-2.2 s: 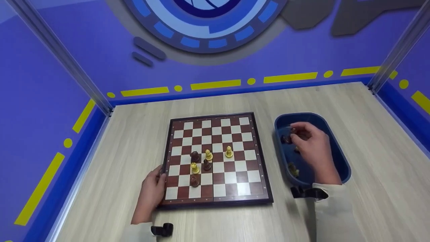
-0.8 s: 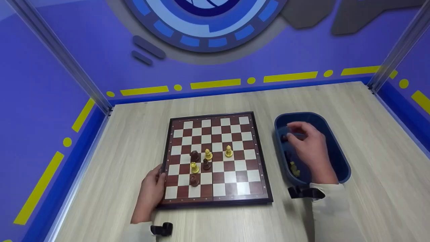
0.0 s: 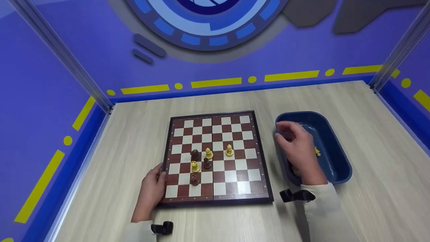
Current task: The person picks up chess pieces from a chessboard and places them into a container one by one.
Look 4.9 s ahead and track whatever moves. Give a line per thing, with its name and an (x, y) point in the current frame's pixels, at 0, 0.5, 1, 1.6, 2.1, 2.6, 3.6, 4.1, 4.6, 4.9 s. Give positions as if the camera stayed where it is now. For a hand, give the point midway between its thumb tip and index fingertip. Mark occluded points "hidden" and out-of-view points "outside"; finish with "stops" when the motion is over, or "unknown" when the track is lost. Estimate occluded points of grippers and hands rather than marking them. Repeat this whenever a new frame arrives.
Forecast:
right hand: (279, 132) (267, 134) (257, 136) (248, 140) (239, 143) (233, 146) (229, 149) (229, 148) (231, 147) (233, 146)

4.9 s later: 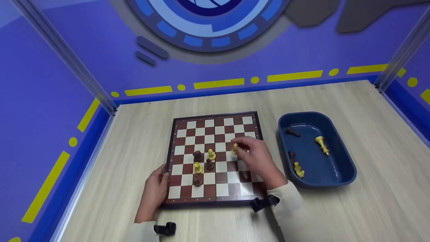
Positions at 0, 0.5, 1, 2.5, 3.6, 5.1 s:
yellow chess pawn: (235, 149) (238, 145) (245, 141) (276, 130) (291, 132) hidden
right hand: (235, 147) (239, 144) (246, 140) (278, 128) (292, 130) (283, 129)

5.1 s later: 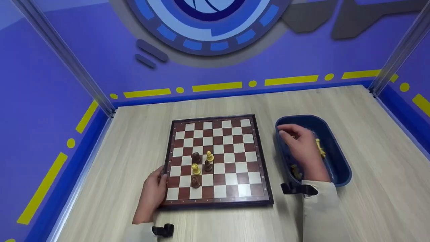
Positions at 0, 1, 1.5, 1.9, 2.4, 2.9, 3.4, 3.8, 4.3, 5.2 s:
dark brown chess pawn: (208, 166) (208, 166) (208, 166) (208, 166) (208, 166) (208, 166) (208, 166) (208, 166) (207, 166) (215, 162)
right hand: (281, 132) (257, 138) (241, 148) (228, 153) (218, 158) (210, 164) (207, 165) (207, 165) (207, 165) (214, 161)

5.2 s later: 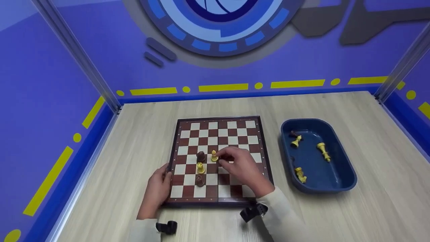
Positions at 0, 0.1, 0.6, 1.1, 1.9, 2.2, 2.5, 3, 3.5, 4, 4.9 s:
dark brown chess pawn: (220, 161) (222, 161) (230, 159) (237, 154) (253, 144) (261, 142) (270, 139) (280, 137) (287, 136) (294, 135) (296, 156)
right hand: (220, 161) (221, 161) (230, 158) (238, 153) (257, 143) (264, 140) (274, 137) (284, 134) (292, 132) (297, 133) (297, 134)

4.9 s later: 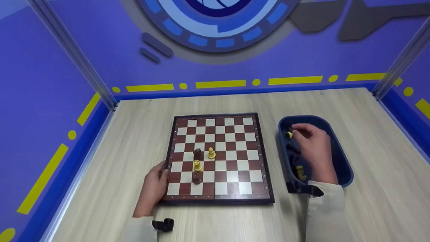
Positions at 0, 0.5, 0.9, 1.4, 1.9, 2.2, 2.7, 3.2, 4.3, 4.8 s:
right hand: (294, 131) (286, 131) (278, 132) (265, 133) (252, 137) (243, 141) (232, 143) (221, 147) (211, 153) (211, 152)

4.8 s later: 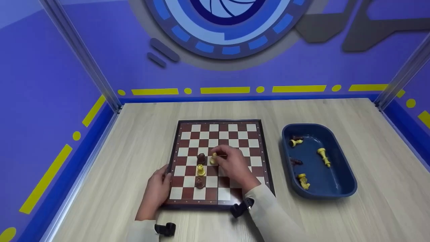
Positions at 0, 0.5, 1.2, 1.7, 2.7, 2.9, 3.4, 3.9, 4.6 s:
yellow chess bishop: (214, 159) (217, 156) (226, 158) (236, 154) (250, 148) (255, 146) (267, 142) (284, 138) (297, 140)
right hand: (215, 157) (217, 155) (227, 156) (237, 153) (250, 146) (257, 144) (271, 139) (288, 136) (301, 137)

